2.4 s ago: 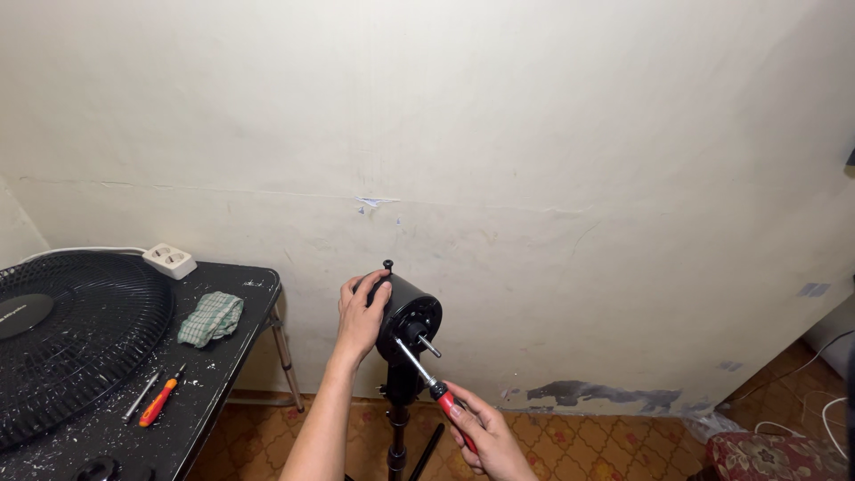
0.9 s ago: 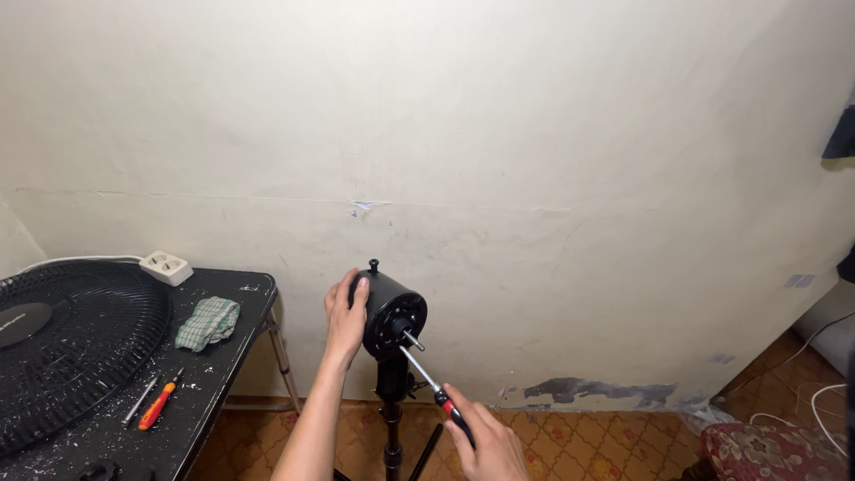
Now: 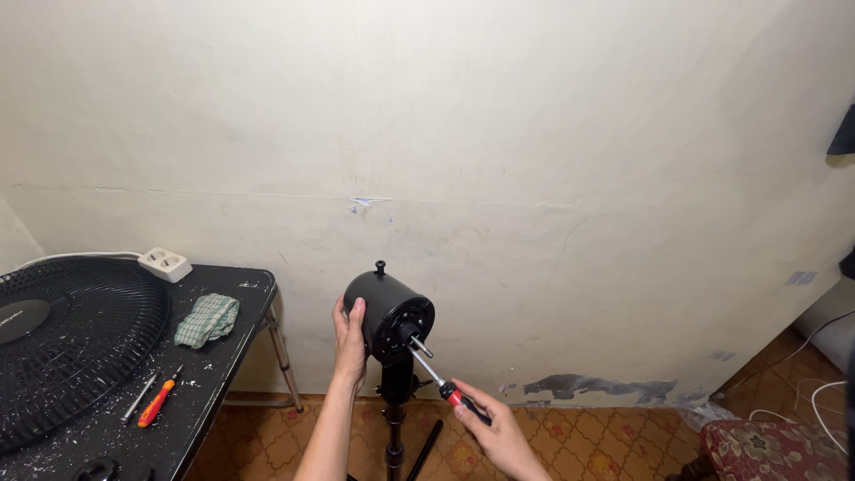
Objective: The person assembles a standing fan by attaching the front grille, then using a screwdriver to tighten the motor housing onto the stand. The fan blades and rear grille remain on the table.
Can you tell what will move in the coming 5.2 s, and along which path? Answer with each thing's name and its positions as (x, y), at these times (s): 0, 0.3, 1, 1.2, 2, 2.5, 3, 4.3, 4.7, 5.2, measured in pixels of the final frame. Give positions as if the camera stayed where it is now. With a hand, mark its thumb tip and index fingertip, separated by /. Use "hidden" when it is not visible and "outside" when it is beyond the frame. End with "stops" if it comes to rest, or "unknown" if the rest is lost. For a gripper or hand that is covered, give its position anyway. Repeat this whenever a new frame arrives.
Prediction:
red and black screwdriver: (449, 390) (449, 390) (452, 389) (450, 388) (454, 383) (444, 375) (430, 375) (431, 363) stops
left hand: (358, 302)/(344, 295) (359, 302)/(346, 295) (362, 304)/(347, 298) (361, 303)/(347, 297) (363, 304)/(351, 298) (360, 307)/(346, 298) (359, 368)/(348, 357) (432, 366)/(442, 363) (435, 373)/(436, 349) (439, 371)/(439, 353)
right hand: (457, 410)/(452, 382) (459, 411)/(453, 386) (462, 413)/(456, 372) (460, 412)/(455, 376) (458, 392)/(456, 372) (478, 403)/(450, 359) (439, 399)/(443, 372) (461, 410)/(452, 387) (481, 391)/(470, 378) (467, 403)/(469, 374)

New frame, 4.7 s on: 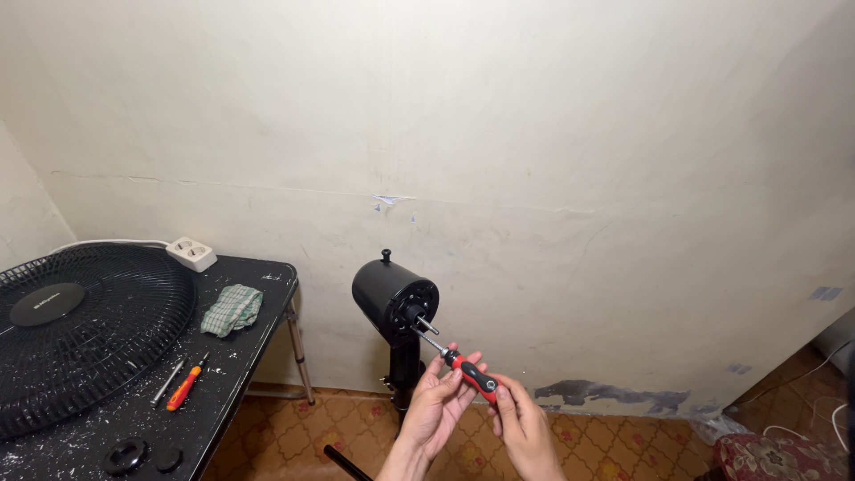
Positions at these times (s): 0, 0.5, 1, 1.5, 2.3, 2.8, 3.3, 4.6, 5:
left hand: (456, 369)/(456, 345) (459, 368)/(459, 350) (453, 359)/(457, 354) (424, 352)/(437, 341) (409, 337)/(419, 332) (408, 338)/(418, 329) (406, 343)/(418, 327) (408, 335)/(419, 329) (407, 335)/(420, 330)
right hand: (500, 390)/(489, 376) (487, 401)/(490, 372) (483, 403)/(473, 378) (482, 383)/(481, 362) (467, 385)/(475, 352) (461, 383)/(472, 357) (455, 379)/(471, 363) (458, 376)/(462, 366) (450, 380)/(462, 366)

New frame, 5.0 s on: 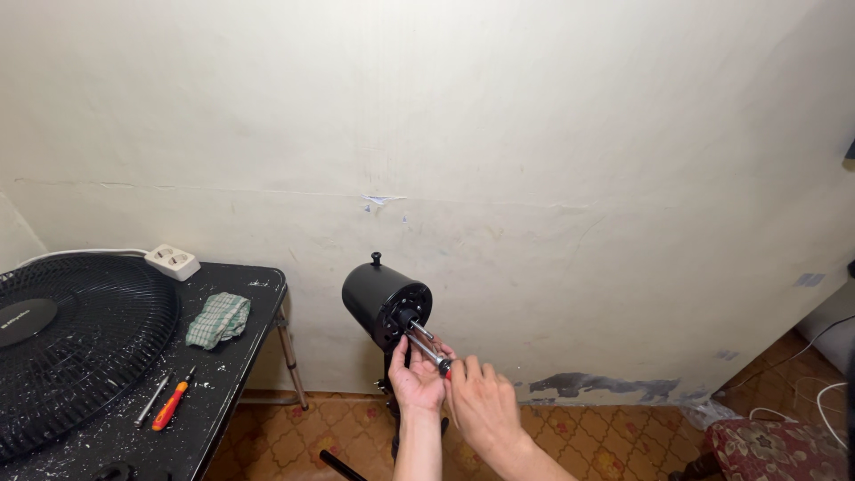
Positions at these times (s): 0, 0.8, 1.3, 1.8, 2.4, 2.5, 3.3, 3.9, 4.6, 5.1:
right hand: (449, 384)/(461, 369) (469, 409)/(456, 354) (453, 402)/(449, 362) (453, 393)/(455, 368) (469, 395)/(456, 360) (471, 397)/(456, 359) (454, 391)/(456, 360) stops

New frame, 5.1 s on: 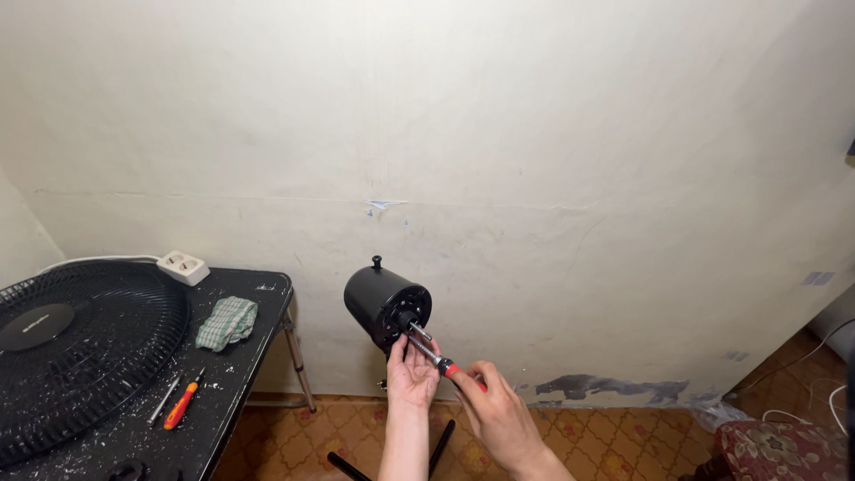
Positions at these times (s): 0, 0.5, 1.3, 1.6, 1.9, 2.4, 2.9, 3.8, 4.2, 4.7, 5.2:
red and black screwdriver: (445, 366) (456, 385) (439, 435) (414, 452) (387, 466) outside outside outside (252, 466) (235, 409) (225, 403)
small metal screw: hidden hidden (406, 373) (379, 391) (344, 407) (295, 430) (248, 454) outside outside hidden hidden
left hand: (404, 336)/(415, 332) (413, 347)/(423, 341) (402, 386)/(404, 370) (376, 402)/(377, 388) (332, 418)/(347, 403) (268, 436)/(296, 430) (237, 455)/(237, 436) outside/(147, 477) outside outside outside
right hand: (457, 395)/(455, 370) (465, 408)/(472, 380) (447, 455)/(446, 424) (419, 473)/(418, 438) outside/(389, 453) outside outside outside/(256, 466) (249, 467)/(250, 446) (228, 397)/(247, 384) (217, 393)/(238, 379)

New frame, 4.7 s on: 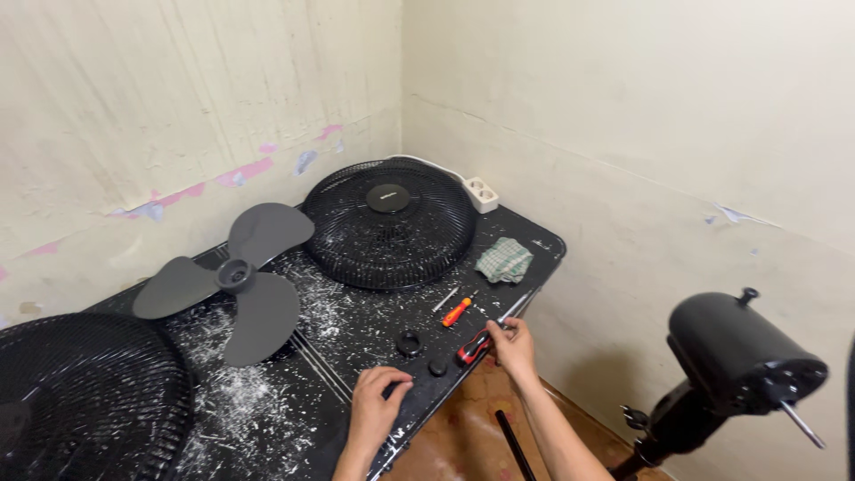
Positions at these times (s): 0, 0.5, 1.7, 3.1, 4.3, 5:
red and black screwdriver: (489, 335) (477, 323) (500, 316) outside outside outside
left hand: (408, 384)/(406, 379) (409, 392)/(410, 363) (411, 398)/(412, 367) (547, 369)/(539, 345) (759, 407)/(761, 322) (760, 401)/(782, 333)
right hand: (491, 322)/(503, 320) (478, 313)/(493, 310) (499, 314)/(498, 303) outside/(769, 458) outside outside/(807, 450)

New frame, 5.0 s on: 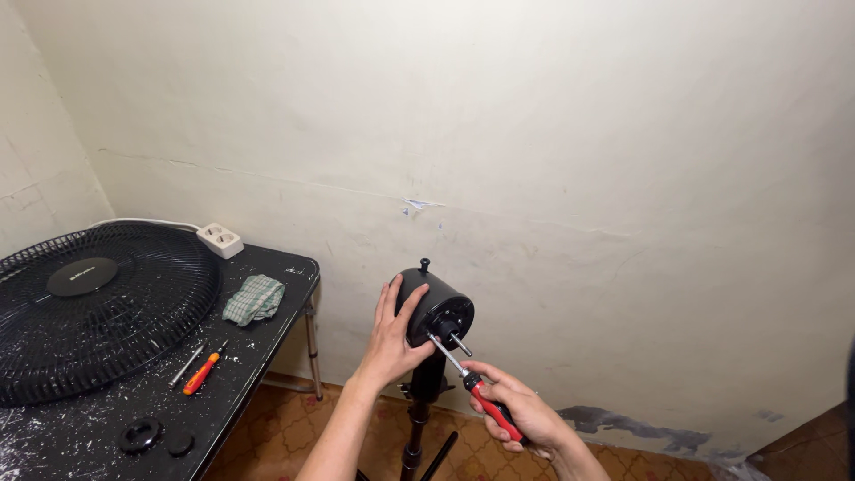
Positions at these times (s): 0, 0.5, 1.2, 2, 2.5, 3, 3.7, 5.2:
red and black screwdriver: (473, 382) (474, 381) (471, 381) (461, 360) (453, 362) (460, 371) (461, 374) (458, 367)
left hand: (433, 343)/(425, 286) (432, 344)/(423, 286) (434, 343)/(424, 287) (428, 339)/(397, 282) (457, 370)/(474, 375) (460, 370)/(467, 381) (444, 363)/(448, 360) (455, 370)/(463, 357)
right hand: (483, 387)/(461, 365) (483, 385)/(463, 364) (480, 385)/(462, 365) (484, 397)/(458, 347) (460, 396)/(456, 338) (520, 409)/(502, 408) (496, 424)/(510, 394) (495, 423)/(496, 396)

